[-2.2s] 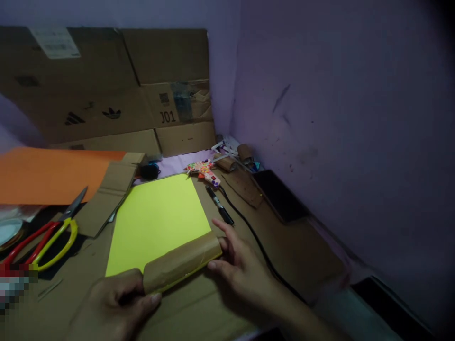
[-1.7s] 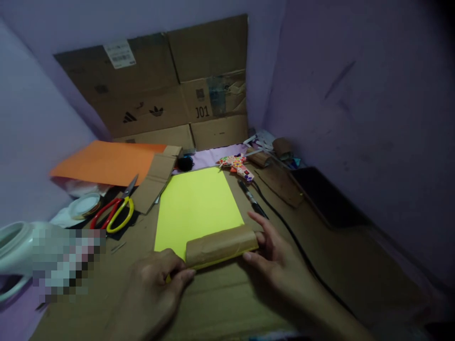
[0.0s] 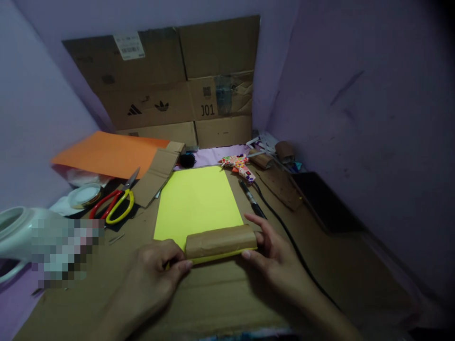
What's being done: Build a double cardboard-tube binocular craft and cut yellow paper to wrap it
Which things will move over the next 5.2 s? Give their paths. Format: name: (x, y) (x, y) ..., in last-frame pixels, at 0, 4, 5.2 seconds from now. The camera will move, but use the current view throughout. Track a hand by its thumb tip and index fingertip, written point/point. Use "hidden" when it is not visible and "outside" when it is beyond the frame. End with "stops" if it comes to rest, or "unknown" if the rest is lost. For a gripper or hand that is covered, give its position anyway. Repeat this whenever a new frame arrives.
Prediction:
left hand: (187, 257)/(180, 269) (208, 224)/(209, 221) (195, 246)/(212, 230)
right hand: (242, 252)/(242, 217) (243, 226)/(232, 223) (229, 246)/(214, 230)

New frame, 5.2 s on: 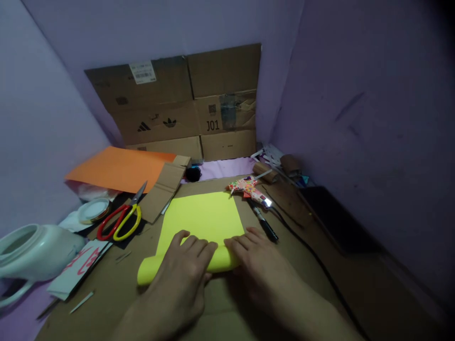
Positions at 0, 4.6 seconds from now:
right hand: (239, 268)/(223, 249) (244, 193)/(249, 193)

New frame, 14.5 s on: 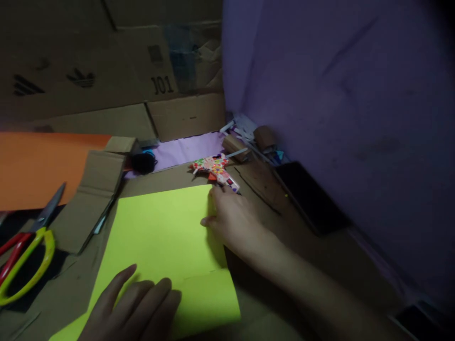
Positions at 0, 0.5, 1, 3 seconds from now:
yellow paper sheet: (164, 254) (167, 254) (171, 253) (167, 274)
right hand: (206, 220)/(212, 201) (212, 217)/(211, 205) (247, 256)/(241, 263) (241, 289)/(221, 288)

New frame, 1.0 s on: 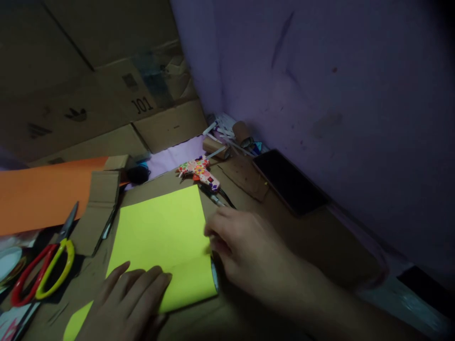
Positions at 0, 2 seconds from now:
yellow paper sheet: (161, 248) (158, 266)
left hand: (155, 300)/(169, 280) (165, 204)/(164, 208)
right hand: (217, 242)/(210, 248) (218, 271)/(203, 272)

